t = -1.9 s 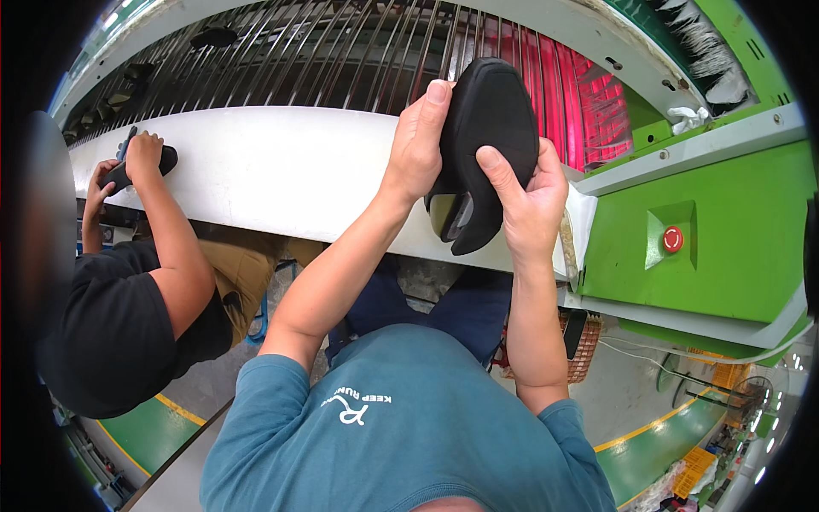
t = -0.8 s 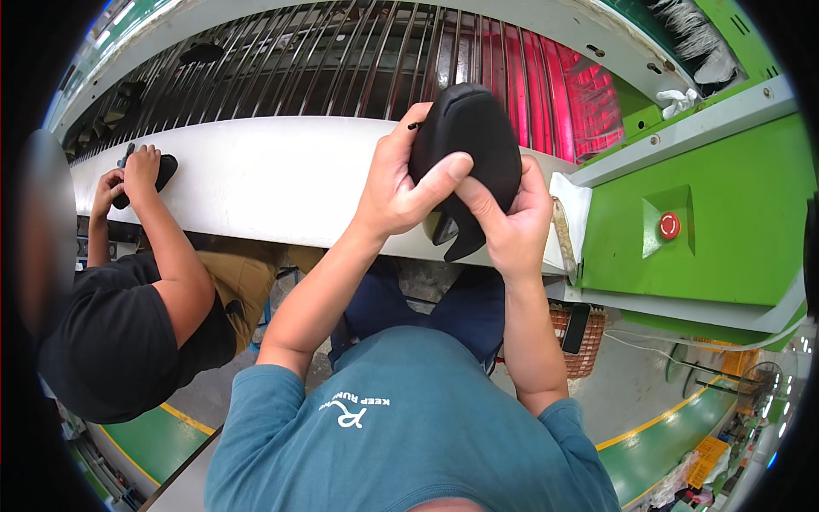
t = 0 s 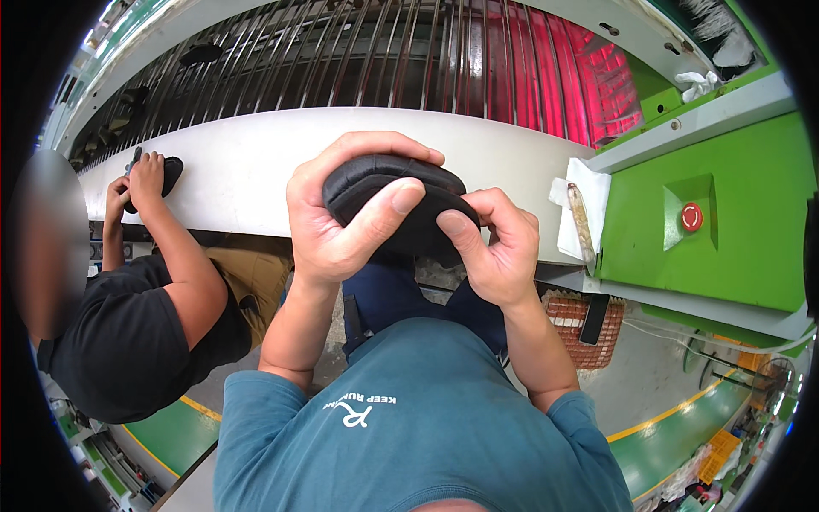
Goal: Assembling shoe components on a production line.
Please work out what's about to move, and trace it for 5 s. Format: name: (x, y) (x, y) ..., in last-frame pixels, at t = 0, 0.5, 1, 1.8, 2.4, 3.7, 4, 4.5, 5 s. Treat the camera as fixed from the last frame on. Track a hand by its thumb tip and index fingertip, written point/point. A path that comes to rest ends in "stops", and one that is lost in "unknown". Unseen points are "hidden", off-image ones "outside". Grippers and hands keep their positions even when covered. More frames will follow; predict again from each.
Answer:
olive and black shoe upper on a last: (384, 166) (396, 157) (398, 153) (389, 157) (390, 169) (408, 223) (432, 229) (417, 161) (447, 168)
black shoe sole: (412, 218) (426, 213) (427, 212) (423, 216) (414, 217) (424, 260) (445, 255) (385, 192) (488, 211)
left hand: (417, 186)/(416, 148) (441, 183)/(438, 145) (445, 176)/(441, 140) (430, 180)/(427, 141) (415, 192)/(416, 148) (420, 253)/(430, 203) (468, 261)/(469, 200) (323, 155)/(342, 138) (438, 213)/(411, 167)
right hand: (432, 220)/(449, 213) (453, 208)/(466, 208) (457, 206)/(467, 207) (449, 209)/(461, 207) (445, 207)/(453, 210) (449, 242)/(471, 256) (482, 238)/(490, 249) (467, 230)/(468, 202) (555, 163)/(554, 156)

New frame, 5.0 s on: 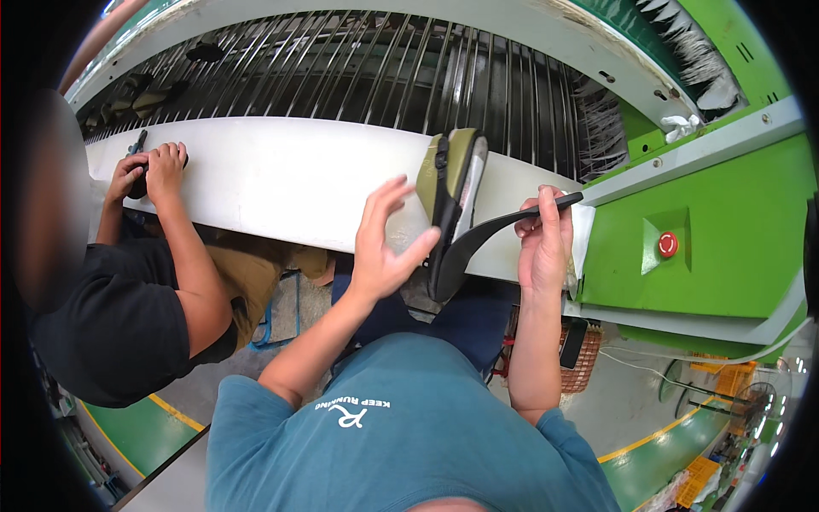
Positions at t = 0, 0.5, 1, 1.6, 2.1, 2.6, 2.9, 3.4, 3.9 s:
olive and black shoe upper on a last: (445, 192) (455, 173) (487, 203) (467, 198) (458, 192) (456, 193) (459, 196) (460, 191) (453, 185)
black shoe sole: (480, 234) (519, 252) (544, 270) (513, 240) (499, 225) (497, 220) (499, 221) (508, 224) (494, 213)
left hand: (434, 233)/(413, 188) (478, 183)/(450, 91) (495, 237)/(505, 144) (484, 256)/(460, 137) (478, 244)/(450, 134) (478, 247)/(448, 139) (478, 249)/(451, 142) (477, 239)/(444, 136) (471, 235)/(434, 131)
right hand: (545, 193)/(544, 187) (523, 254)/(556, 211) (508, 256)/(529, 256) (462, 262)/(522, 201) (453, 251)/(514, 192) (452, 250)/(511, 188) (454, 253)/(512, 188) (473, 256)/(522, 191) (463, 245)/(508, 182)

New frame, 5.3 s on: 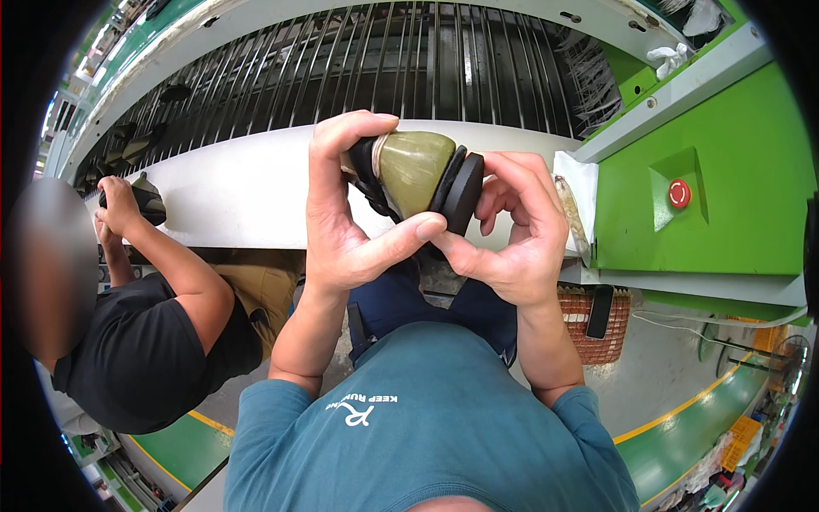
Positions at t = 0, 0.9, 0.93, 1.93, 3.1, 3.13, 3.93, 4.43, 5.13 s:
olive and black shoe upper on a last: (409, 173) (410, 172) (410, 172) (414, 173) (421, 196) (421, 197) (443, 195) (431, 209) (368, 178)
black shoe sole: (463, 195) (466, 193) (464, 193) (466, 193) (469, 208) (469, 209) (488, 213) (464, 240) (407, 217)
left hand: (433, 227)/(372, 114) (437, 222)/(378, 115) (438, 223)/(380, 117) (443, 230)/(384, 119) (453, 248)/(390, 145) (452, 250)/(389, 148) (459, 246)/(427, 141) (482, 262)/(426, 143) (398, 208)/(358, 134)
right hand: (437, 238)/(474, 159) (437, 238)/(476, 158) (437, 239)/(475, 158) (433, 247)/(478, 153) (441, 257)/(472, 166) (439, 258)/(469, 168) (480, 236)/(508, 190) (468, 250)/(493, 200) (408, 208)/(427, 165)

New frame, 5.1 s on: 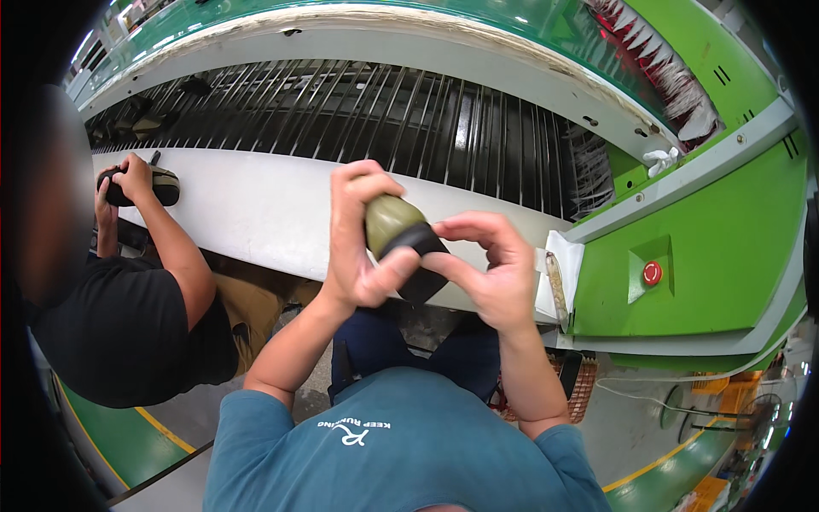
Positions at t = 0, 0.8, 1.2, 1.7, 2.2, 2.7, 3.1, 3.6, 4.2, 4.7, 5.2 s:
olive and black shoe upper on a last: (394, 227) (386, 272) (394, 271) (416, 256) (425, 254) (428, 253) (429, 245) (452, 238) (458, 238) stops
black shoe sole: (422, 269) (406, 301) (408, 304) (424, 293) (422, 278) (420, 277) (418, 274) (422, 251) (454, 273) (454, 261) (460, 261)
left hand: (419, 259)/(393, 184) (387, 304)/(368, 264) (385, 300)/(379, 268) (400, 289)/(400, 261) (397, 289)/(416, 257) (388, 292)/(405, 257) (394, 287)/(387, 220) (424, 279)/(405, 238) (447, 272)/(444, 244) (438, 259)/(434, 239) (411, 244)/(415, 244)
right hand: (423, 261)/(446, 226) (399, 304)/(410, 283) (418, 306)/(429, 281) (445, 293)/(463, 275) (433, 274)/(454, 260) (454, 267)/(457, 252) (465, 268)/(467, 252) (458, 275)/(516, 210) (468, 273)/(466, 237) (479, 251)/(482, 222) (492, 250)/(514, 216)

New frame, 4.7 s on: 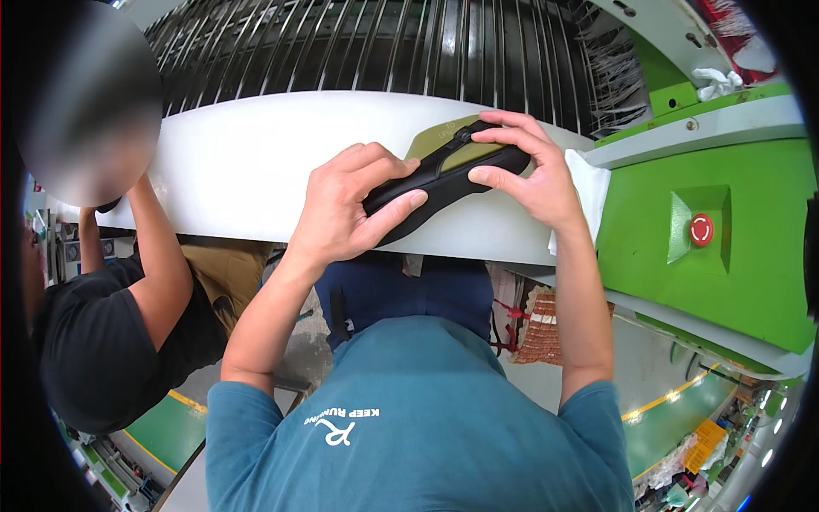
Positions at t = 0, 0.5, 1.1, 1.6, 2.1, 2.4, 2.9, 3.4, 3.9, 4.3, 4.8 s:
olive and black shoe upper on a last: hidden hidden hidden hidden hidden hidden hidden hidden (507, 75) (442, 143) (430, 124)
black shoe sole: hidden hidden hidden hidden hidden outside outside outside outside outside (553, 122)
left hand: (417, 197)/(410, 170) (381, 178)/(389, 176) (389, 173)/(392, 168) (391, 181)/(391, 177) (391, 184)/(390, 180) (422, 174)/(417, 170) (611, 118)/(620, 99) unknown
right hand: (477, 179)/(479, 140) (491, 184)/(522, 134) unknown

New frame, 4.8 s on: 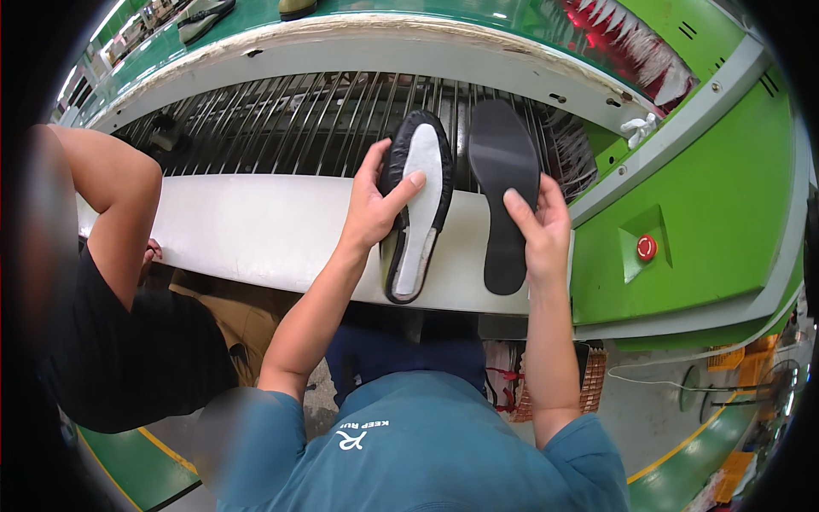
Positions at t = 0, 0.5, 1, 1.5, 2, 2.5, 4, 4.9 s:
olive and black shoe upper on a last: (416, 205) (395, 200) (403, 175) (400, 178) (394, 191) (387, 199) (371, 193) (365, 247)
black shoe sole: (504, 192) (445, 238) (422, 246) (422, 249) (419, 257) (424, 251) (409, 243) (371, 289)
left hand: (423, 180)/(403, 145) (416, 190)/(414, 152) (375, 179)/(421, 162) (411, 202)/(423, 166) (410, 208)/(421, 179) (413, 193)/(433, 177) (374, 230)/(387, 191) (362, 260)/(359, 235)
right hand: (510, 193)/(521, 167) (462, 265)/(463, 257) (443, 269)/(440, 266) (442, 269)/(439, 268) (436, 275)/(437, 275) (436, 260)/(446, 250) (436, 238)/(455, 235) (393, 268)/(416, 270)

